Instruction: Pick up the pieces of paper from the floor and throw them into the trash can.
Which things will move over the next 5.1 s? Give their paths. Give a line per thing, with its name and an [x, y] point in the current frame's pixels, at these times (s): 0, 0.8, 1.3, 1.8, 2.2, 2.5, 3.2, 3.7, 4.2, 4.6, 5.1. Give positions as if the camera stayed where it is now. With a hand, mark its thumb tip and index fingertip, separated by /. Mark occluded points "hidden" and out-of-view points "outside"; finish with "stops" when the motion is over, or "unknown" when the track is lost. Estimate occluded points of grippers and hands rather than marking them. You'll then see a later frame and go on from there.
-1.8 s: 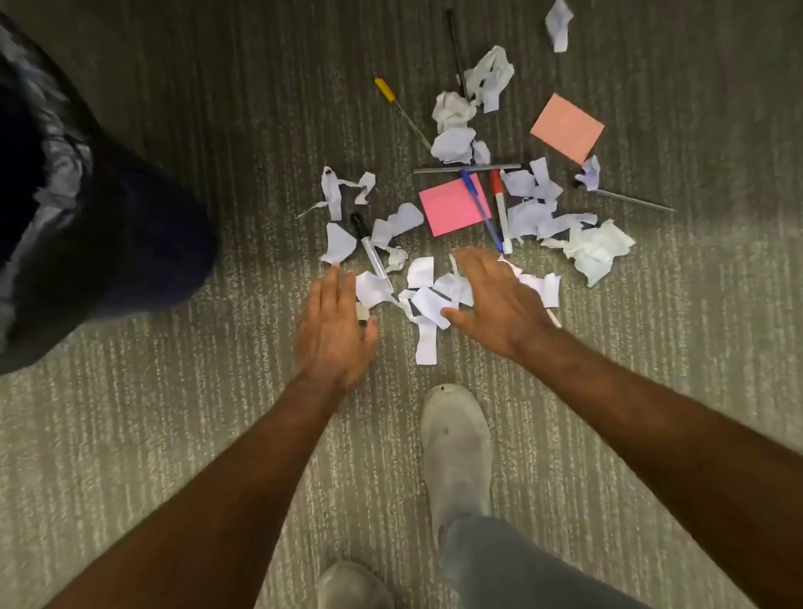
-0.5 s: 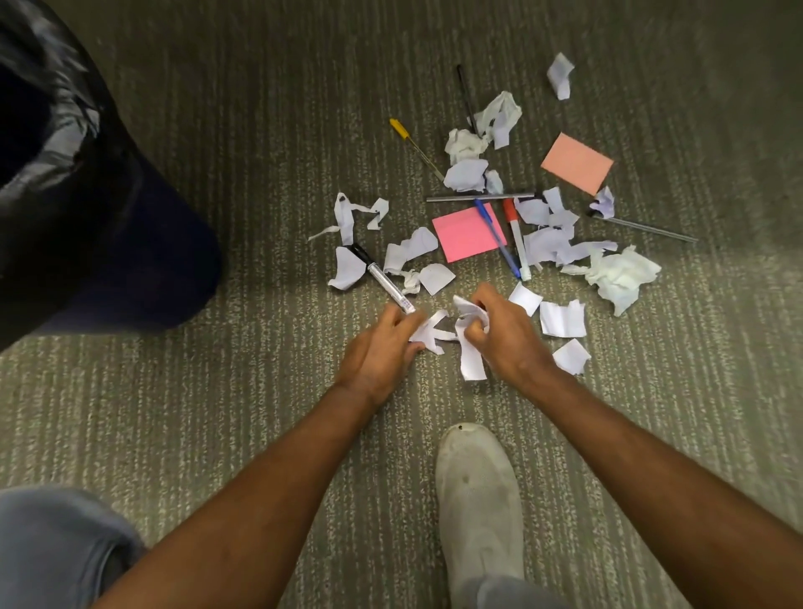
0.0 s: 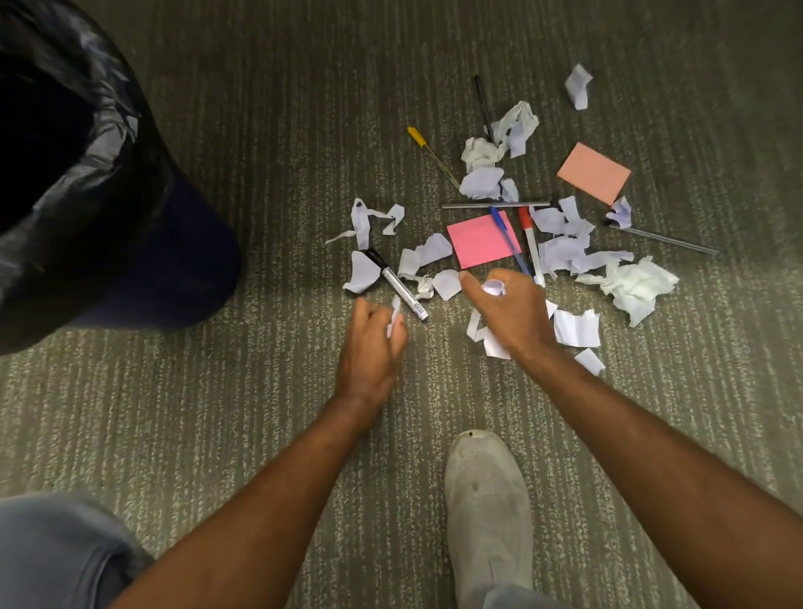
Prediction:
bunch of white paper scraps: [491, 314] [441, 297] [459, 251] [454, 262] [460, 285] [465, 297] [563, 324] [602, 333] [597, 312] [532, 134] outside
bunch of white paper scraps: [394, 315] [366, 273] [337, 263] [370, 218] [367, 228] [414, 240] [451, 288] [477, 291] [431, 274] [360, 156] outside
left hand: [399, 317]/[397, 323] [374, 275]/[360, 269] [335, 268]/[341, 244] [372, 223]/[361, 209] [346, 218]/[358, 213] [384, 224]/[389, 248] [419, 273]/[433, 256] [450, 271]/[448, 285] [432, 270]/[435, 285] [327, 184]/[323, 181] outside
right hand: [468, 277]/[478, 300] [426, 296]/[434, 284] [455, 247]/[440, 232] [446, 261]/[453, 260] [454, 296]/[454, 264] [454, 301]/[462, 295] [537, 310]/[571, 295] [583, 326]/[631, 331] [579, 312]/[584, 311] [494, 143]/[510, 173] outside

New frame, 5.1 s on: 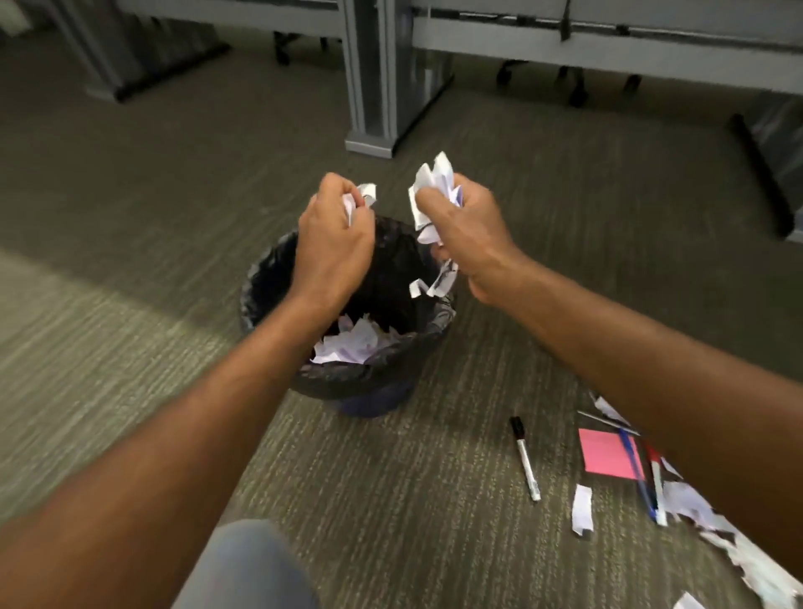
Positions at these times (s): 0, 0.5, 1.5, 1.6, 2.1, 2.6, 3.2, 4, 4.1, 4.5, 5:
bunch of white paper scraps: [434, 198] [357, 342] hidden hidden hidden hidden hidden hidden hidden hidden hidden
bunch of white paper scraps: [359, 198] [336, 338] hidden hidden hidden hidden hidden hidden hidden hidden hidden
crumpled white tissue with paper scraps: [760, 570] [760, 570] [760, 570] [760, 570] [760, 570] [764, 560] [785, 560] [707, 481] [703, 482] [721, 497] [751, 481]
left hand: [351, 218]/[357, 211] [351, 274]/[334, 251] [608, 521]/[589, 477] [600, 521]/[585, 481] [633, 521]/[637, 520] [709, 512]/[710, 479] [717, 528]/[722, 522] [654, 416]/[636, 442] [656, 398]/[625, 435] [624, 403]/[622, 407] [641, 410]/[633, 393]
right hand: [410, 205]/[411, 210] [364, 253]/[374, 246] outside outside outside [738, 551]/[790, 557] [763, 552]/[765, 523] [689, 477]/[725, 468] [691, 480]/[717, 470] [721, 511]/[728, 492] [756, 484]/[771, 486]

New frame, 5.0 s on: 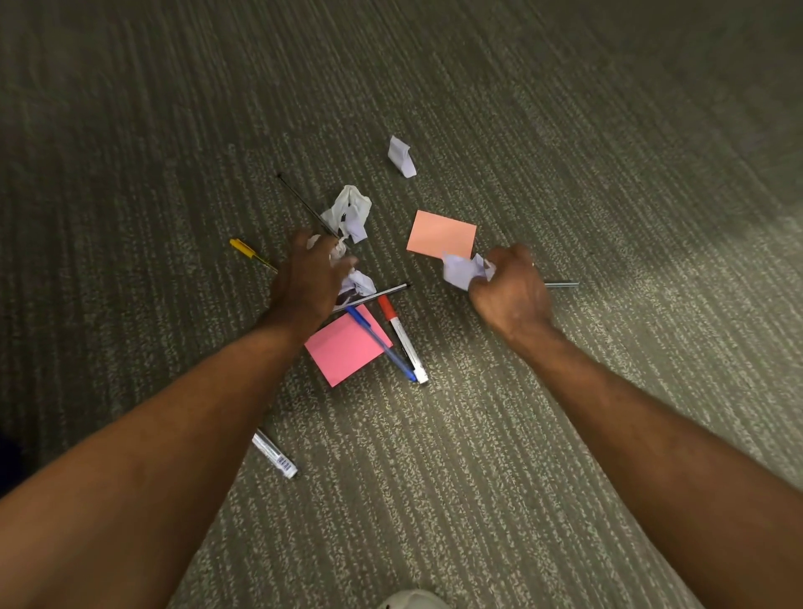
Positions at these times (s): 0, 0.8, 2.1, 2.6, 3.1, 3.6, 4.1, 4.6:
crumpled white tissue with paper scraps: [470, 270] [437, 270] outside hidden hidden hidden hidden hidden
crumpled tissue with lavender-white scraps: [336, 255] [312, 271] outside hidden hidden hidden hidden hidden
left hand: [350, 266]/[336, 250] [324, 279]/[326, 282] outside unknown
right hand: [474, 271]/[487, 260] [415, 276]/[422, 262] unknown

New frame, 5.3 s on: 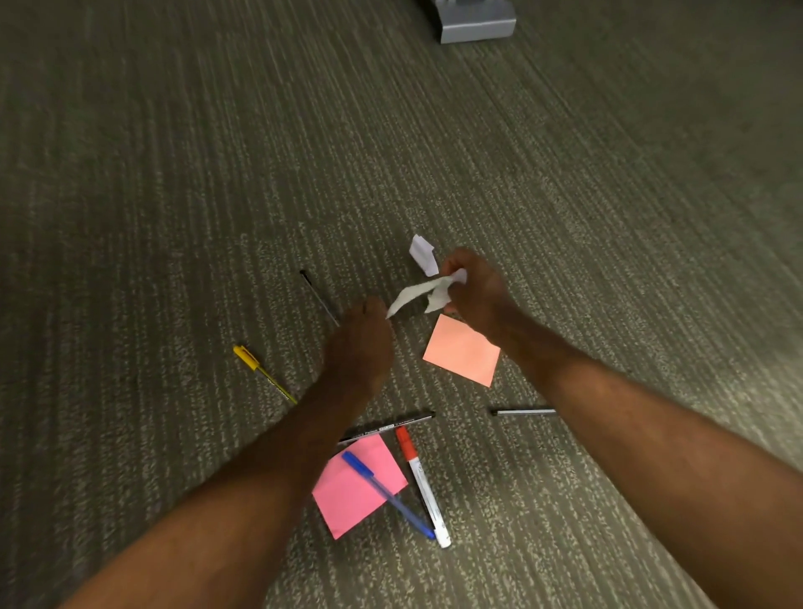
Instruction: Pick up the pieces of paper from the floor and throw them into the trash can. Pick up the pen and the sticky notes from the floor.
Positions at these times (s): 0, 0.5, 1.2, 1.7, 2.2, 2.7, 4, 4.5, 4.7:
black-capped white marker: outside outside outside outside outside outside outside outside [288, 587]
red-capped white marker: [423, 486] [423, 486] [423, 486] [423, 486] [423, 486] [423, 486] [423, 486] [420, 464] [389, 479]
crumpled off-white tissue: [427, 293] [406, 246] [404, 314] [110, 498] hidden hidden hidden hidden hidden
left hand: [386, 321]/[381, 309] [365, 324]/[374, 339] [287, 372]/[296, 396] outside unknown
right hand: [461, 291]/[445, 281] [415, 257]/[421, 242] [419, 304]/[401, 306] [146, 478]/[109, 505] unknown

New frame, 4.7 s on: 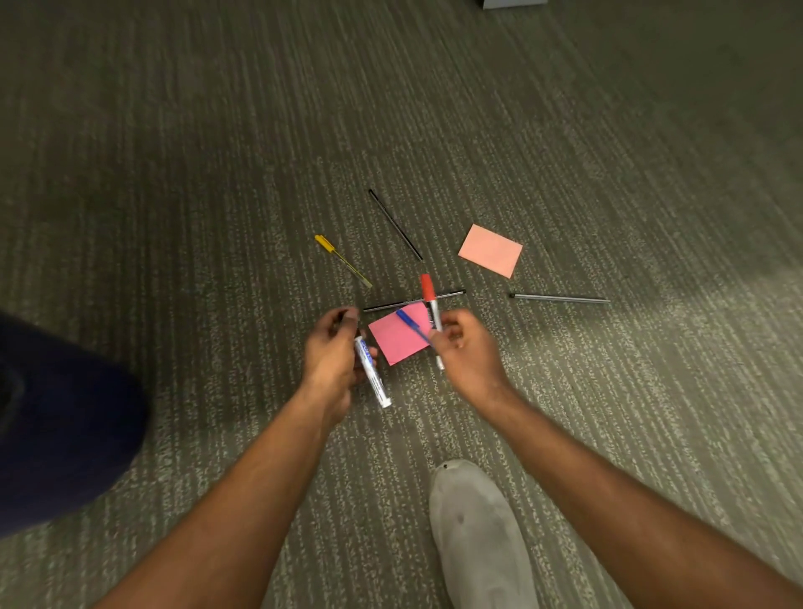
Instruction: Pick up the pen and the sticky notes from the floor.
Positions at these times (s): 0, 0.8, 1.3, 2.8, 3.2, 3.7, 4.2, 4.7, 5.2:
black-capped white marker: [368, 363] [353, 358] [326, 342] [381, 333] [381, 334] [356, 340] [336, 342] [325, 330] [331, 323]
red-capped white marker: [434, 315] [362, 377] [330, 345] [382, 329] [381, 328] [358, 335] [338, 337] [328, 325] [334, 319]
blue pen: [415, 329] [422, 332] [386, 249] [392, 344] [391, 346] [370, 352] [349, 352] [341, 341] [345, 334]
yellow-capped pen: [344, 260] [344, 260] [344, 260] [369, 289] [368, 286] [338, 295] [318, 299] [308, 291] [312, 282]
thin black and silver pen: [560, 298] [560, 298] [560, 298] [560, 298] [560, 304] [452, 290] [399, 298] [407, 254] [392, 233]
thin black and silver pen: [414, 301] [414, 301] [414, 301] [414, 301] [414, 301] [414, 301] [396, 304] [402, 253] [387, 227]
left hand: [354, 313]/[359, 312] [360, 297]/[355, 325] [335, 311]/[339, 311] [393, 292]/[393, 299] [393, 294]/[391, 299] [365, 303]/[363, 304] [342, 303]/[342, 304] [332, 295]/[331, 294] [342, 288]/[342, 289]
right hand: [430, 333]/[431, 323] [428, 350]/[429, 339] [392, 261]/[393, 265] [533, 305]/[530, 295] [562, 299]/[559, 304] [460, 295]/[450, 290] [402, 295]/[397, 289] [423, 254]/[399, 241] [408, 228]/[396, 225]

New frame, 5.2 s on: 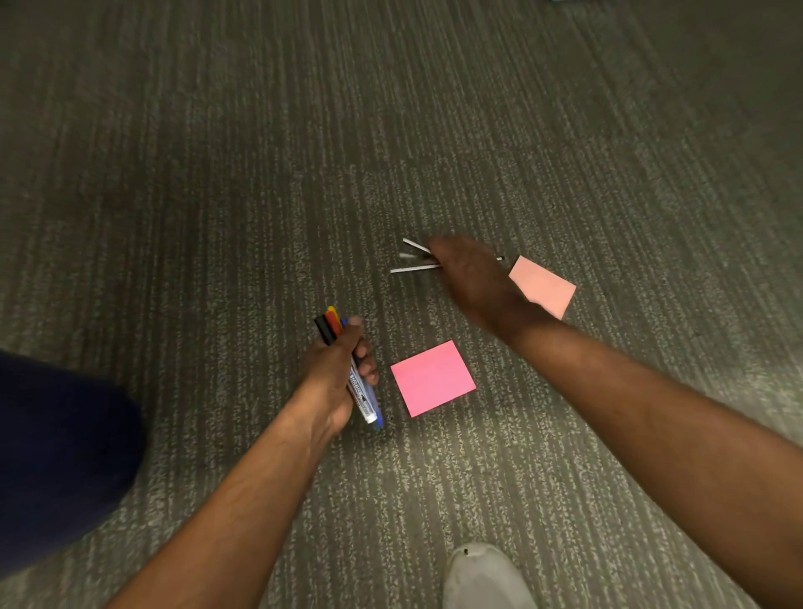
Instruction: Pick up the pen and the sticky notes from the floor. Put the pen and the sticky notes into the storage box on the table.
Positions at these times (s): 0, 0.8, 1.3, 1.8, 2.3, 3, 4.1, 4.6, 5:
black-capped white marker: [349, 370] [384, 407] [381, 412] [351, 414] [371, 407] [395, 376] [406, 323] hidden hidden
red-capped white marker: [353, 362] [389, 395] [383, 398] [356, 401] [378, 395] [400, 365] [419, 286] hidden hidden
blue pen: [364, 379] [399, 375] [385, 386] [359, 393] [382, 389] [404, 359] [433, 273] hidden hidden
yellow-capped pen: [333, 311] [373, 330] [349, 333] [329, 333] [355, 328] [379, 304] [361, 145] hidden hidden
thin black and silver pen: [427, 266] [410, 386] [394, 392] [363, 398] [384, 395] [408, 365] [440, 288] hidden hidden
thin black and silver pen: [422, 257] [425, 547] [406, 571] [370, 522] [412, 477] [446, 378] hidden hidden hidden
thin black pen: [423, 249] [411, 358] [392, 379] [362, 386] [383, 385] [406, 359] [428, 300] hidden hidden
pink sticky note pad: [433, 378] [433, 378] [433, 378] [433, 378] [445, 385] [529, 290] [642, 166] hidden hidden
peach sticky note pad: [543, 286] [543, 286] [543, 286] [543, 286] [543, 286] hidden [650, 183] hidden hidden
left hand: [365, 327]/[364, 330] [410, 365]/[419, 359] [403, 363]/[413, 369] [384, 359]/[377, 367] [406, 350]/[391, 366] [426, 324]/[415, 338] [490, 184]/[466, 227] unknown
right hand: [446, 263]/[432, 257] [415, 378]/[398, 351] [397, 395]/[396, 389] [441, 381]/[431, 349] [447, 405]/[438, 346] [552, 293]/[544, 265] [674, 200]/[688, 153] unknown

